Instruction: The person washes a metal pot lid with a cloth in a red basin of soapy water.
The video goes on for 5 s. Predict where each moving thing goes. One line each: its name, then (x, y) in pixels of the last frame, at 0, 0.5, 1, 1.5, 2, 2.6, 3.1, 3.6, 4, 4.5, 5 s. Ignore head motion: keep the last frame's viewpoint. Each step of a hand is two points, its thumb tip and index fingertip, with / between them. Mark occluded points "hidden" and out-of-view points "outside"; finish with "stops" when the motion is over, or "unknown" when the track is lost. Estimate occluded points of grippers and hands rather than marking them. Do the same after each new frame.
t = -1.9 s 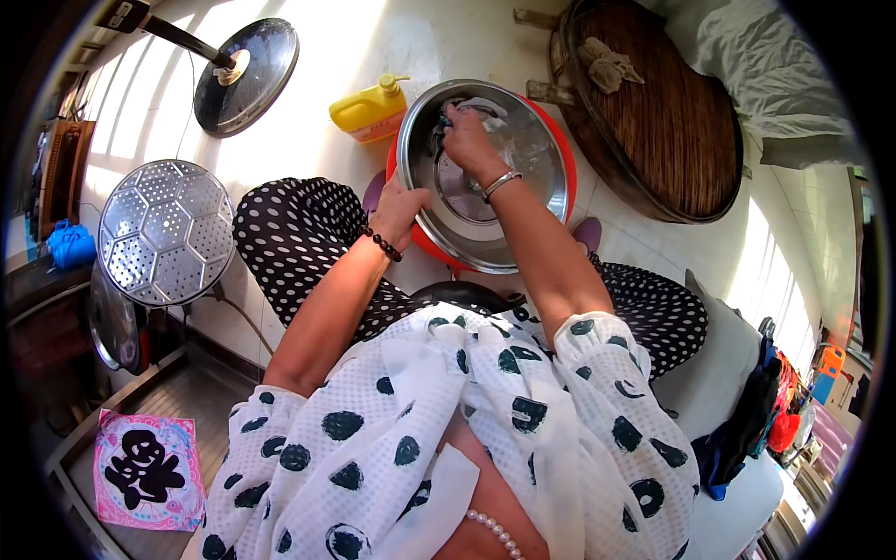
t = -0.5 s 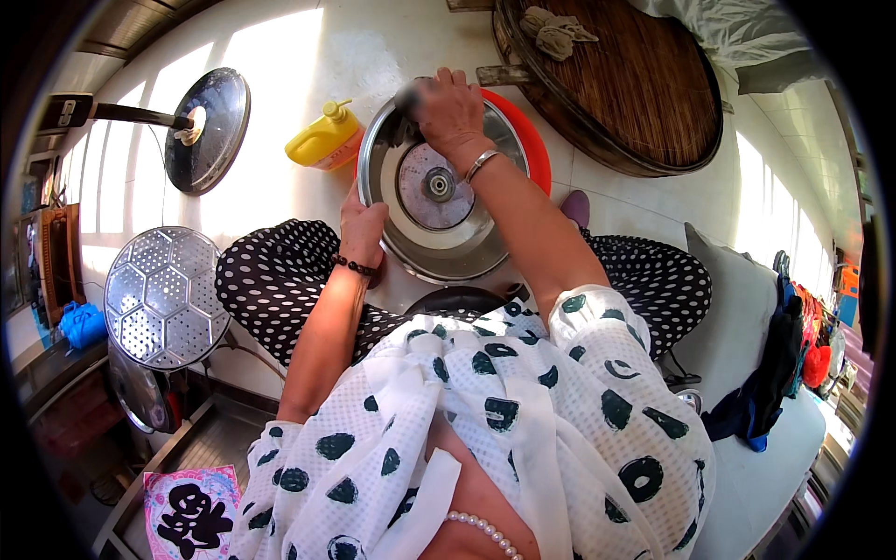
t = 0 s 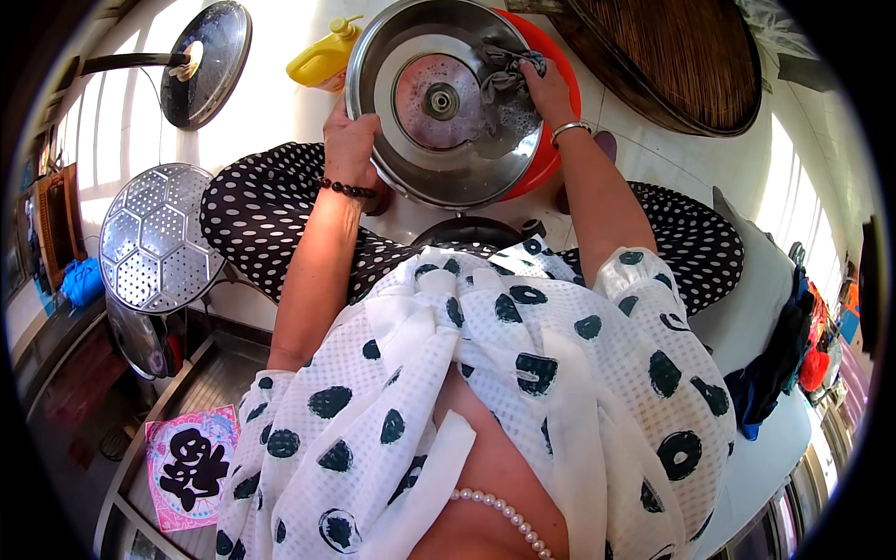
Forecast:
steel pot lid with glass center: (442, 102) (414, 46) (417, 42) (398, 28) (441, 39) (411, 19) (383, 32) (347, 28) (353, 28) (359, 22) (380, 36)
gray dishcloth: (504, 77) (477, 86) (491, 72) (427, 91) (463, 103) (394, 107) (466, 45) (397, 94) (458, 67) (489, 65) (518, 74)
left hand: (380, 124)/(375, 84) (370, 96)/(338, 56) (351, 61)/(347, 48) (343, 93)/(337, 79) (355, 103)/(349, 67) (337, 89)/(325, 64) (330, 87)/(313, 63) (316, 85)/(297, 75) (297, 102)/(296, 90) (289, 105)/(291, 90) (298, 107)/(300, 89)
right hand: (523, 62)/(534, 63) (497, 91)/(500, 94) (508, 84)/(526, 71) (442, 104)/(431, 112) (460, 118)/(467, 111) (383, 126)/(401, 101) (466, 49)/(479, 42) (375, 124)/(394, 97) (457, 79)/(473, 69) (491, 64)/(489, 54) (524, 53)/(509, 44)

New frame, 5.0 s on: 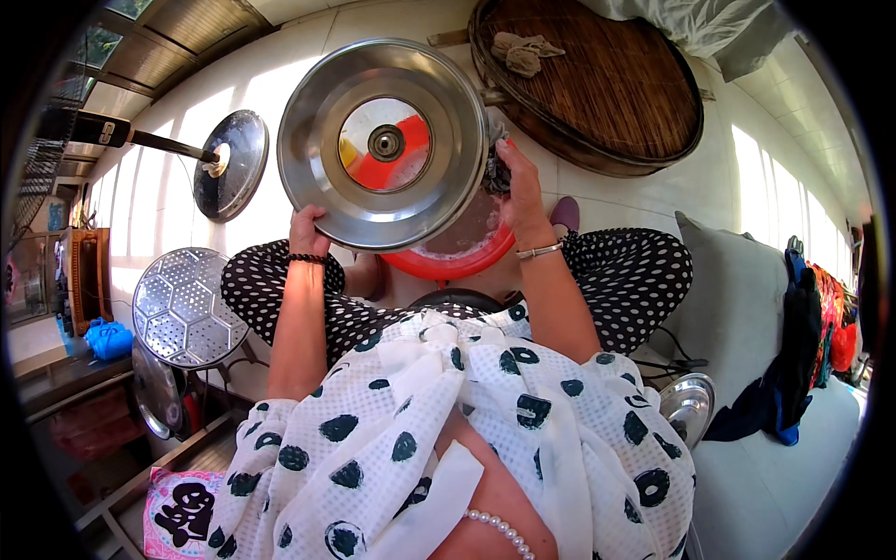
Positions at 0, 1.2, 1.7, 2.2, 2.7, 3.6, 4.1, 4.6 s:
steel pot lid with glass center: (385, 144) (424, 206) (413, 196) (433, 196) (427, 197) (426, 185) (433, 188) (420, 171)
gray dishcloth: (497, 165) (463, 139) (481, 129) (462, 123) (471, 129) (480, 116) (421, 118) (535, 140)
left hand: (320, 208)/(321, 192) (386, 142)/(391, 110) (368, 155)/(379, 144) (410, 148)/(418, 138) (408, 151)/(416, 140) (402, 139)/(410, 122) (415, 136)/(414, 133) (374, 135)/(382, 123)
right hand: (498, 145)/(486, 140) (467, 154)/(464, 152) (480, 124)/(481, 128) (463, 131)/(463, 122) (473, 137)/(471, 131) (480, 129)/(479, 122) (423, 127)/(429, 119) (527, 131)/(522, 131)

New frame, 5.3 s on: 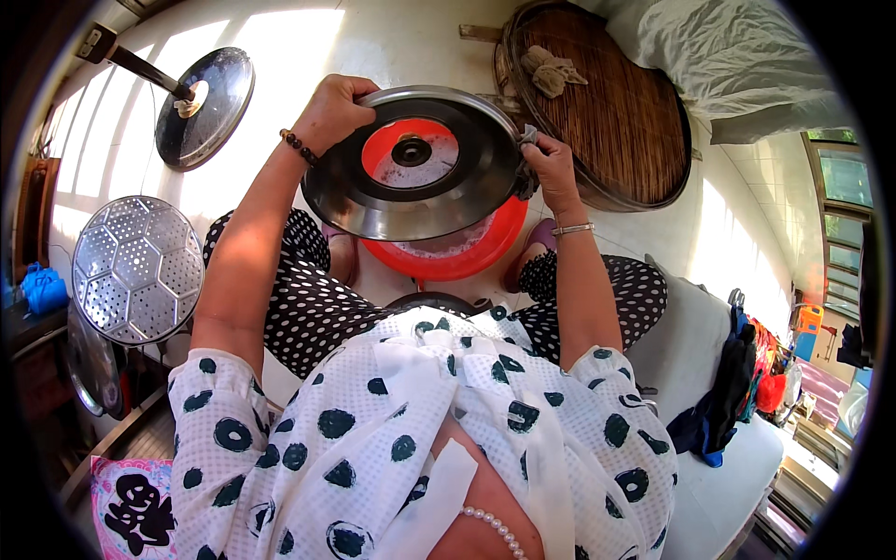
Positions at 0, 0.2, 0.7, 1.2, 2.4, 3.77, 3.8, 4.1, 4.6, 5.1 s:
steel pot lid with glass center: (413, 160) (415, 171) (411, 161) (410, 168) (424, 176) (415, 164) (417, 171) (418, 177) (407, 177) (431, 158)
gray dishcloth: (526, 157) (504, 114) (520, 138) (513, 128) (480, 98) (499, 102) (488, 100) (442, 99) (499, 132) (529, 112)
left hand: (368, 113)/(380, 106) (375, 118)/(387, 110) (363, 112)/(374, 104) (367, 115)/(379, 106) (395, 119)/(395, 115) (388, 110)/(388, 106) (391, 111)/(388, 109) (408, 122)/(410, 116) (391, 120)/(396, 114) (380, 111)/(386, 104)
right hand: (524, 145)/(516, 145) (502, 120)/(506, 128) (514, 129)/(503, 126) (509, 127)/(500, 125) (473, 112)/(478, 115) (492, 112)/(494, 113) (483, 112)/(487, 113) (444, 112)/(448, 107) (490, 134)/(488, 136) (526, 117)/(520, 120)

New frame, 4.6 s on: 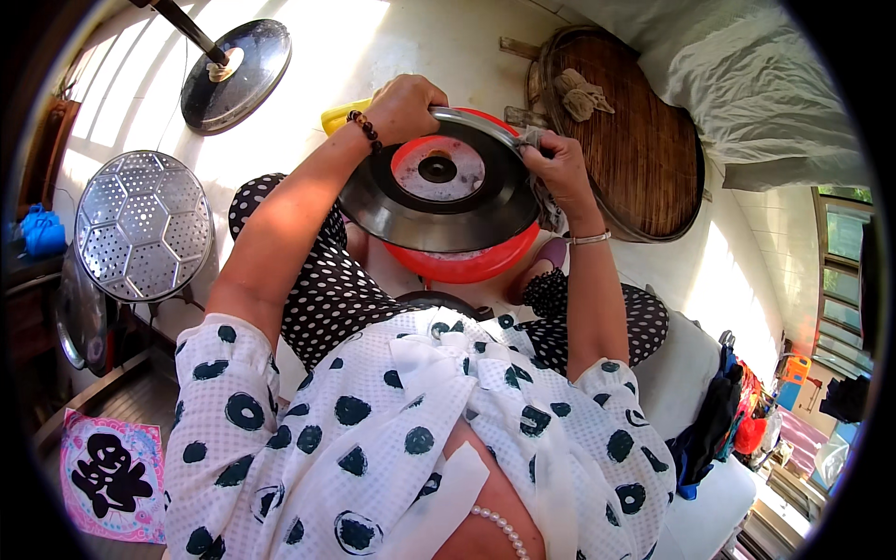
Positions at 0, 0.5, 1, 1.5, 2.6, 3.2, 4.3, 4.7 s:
steel pot lid with glass center: (438, 178) (464, 162) (450, 176) (444, 182) (442, 176) (449, 183) (420, 178) (438, 185)
gray dishcloth: (535, 148) (567, 134) (490, 107) (528, 140) (548, 157) (509, 121) (456, 256) (444, 196)
left hand: (431, 119)/(437, 114) (423, 108)/(429, 103) (446, 121)/(450, 116) (439, 122)/(446, 116) (438, 117)/(445, 111) (436, 122)/(438, 117) (392, 150)/(389, 134) (416, 169)/(435, 151)
right hand: (526, 149)/(523, 150) (562, 139)/(557, 140) (490, 116)/(491, 115) (522, 150)/(518, 146) (544, 161)/(538, 161) (504, 131)/(508, 132) (462, 258)/(464, 251) (447, 189)/(441, 184)

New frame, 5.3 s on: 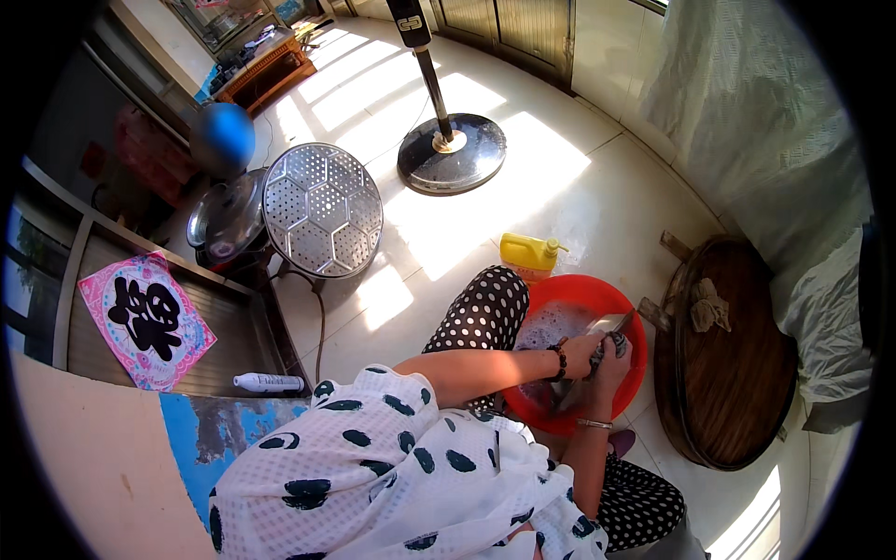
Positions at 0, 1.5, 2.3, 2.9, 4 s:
steel pot lid with glass center: (588, 357) (582, 360) (545, 340) (552, 352) (576, 349)
gray dishcloth: (613, 346) (576, 326) (552, 389) (532, 344) (550, 340)
left hand: (592, 366)/(603, 342) (541, 345)/(553, 318) (507, 335)/(517, 310) (515, 352)/(520, 339) (518, 345)/(540, 314)
right hand: (610, 339)/(617, 333) (572, 323)/(614, 315) (555, 391)/(560, 383) (523, 354)/(526, 332) (539, 341)/(551, 324)

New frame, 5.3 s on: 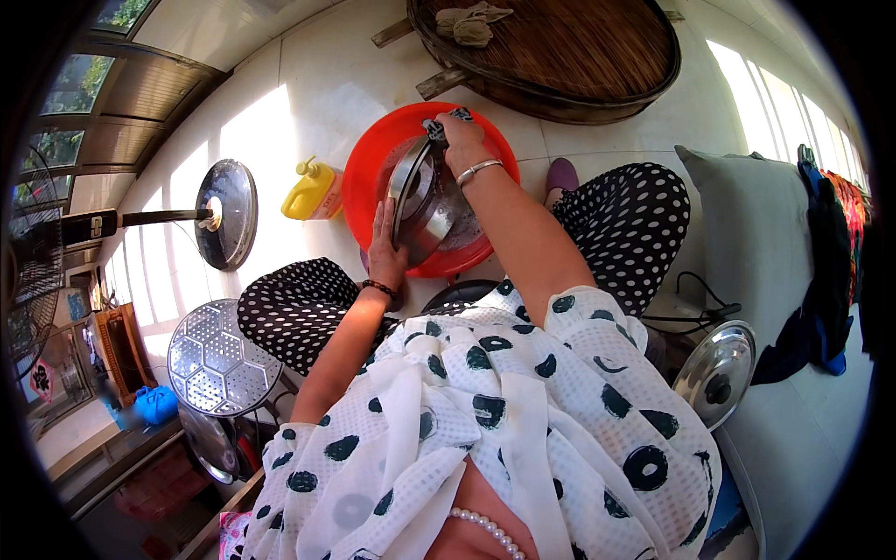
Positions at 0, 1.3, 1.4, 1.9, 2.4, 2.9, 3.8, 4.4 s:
steel pot lid with glass center: (424, 196) (389, 190) (388, 191) (405, 186) (374, 184) (380, 176) (382, 169) (348, 159)
gray dishcloth: (442, 129) (480, 200) (466, 226) (371, 158) (451, 160) (343, 158) (471, 190) (393, 177)
left hand: (397, 246)/(390, 200) (346, 225)/(342, 193) (346, 225)/(342, 195) (360, 213)/(353, 185) (329, 234)/(324, 206) (330, 224)/(327, 194) (346, 218)/(338, 192) (314, 207)/(304, 184)
right hand: (433, 115)/(437, 122) (475, 229)/(472, 218) (461, 229)/(459, 224) (362, 162)/(387, 135) (446, 149)/(450, 155) (351, 176)/(338, 141) (466, 231)/(466, 225) (400, 193)/(397, 171)

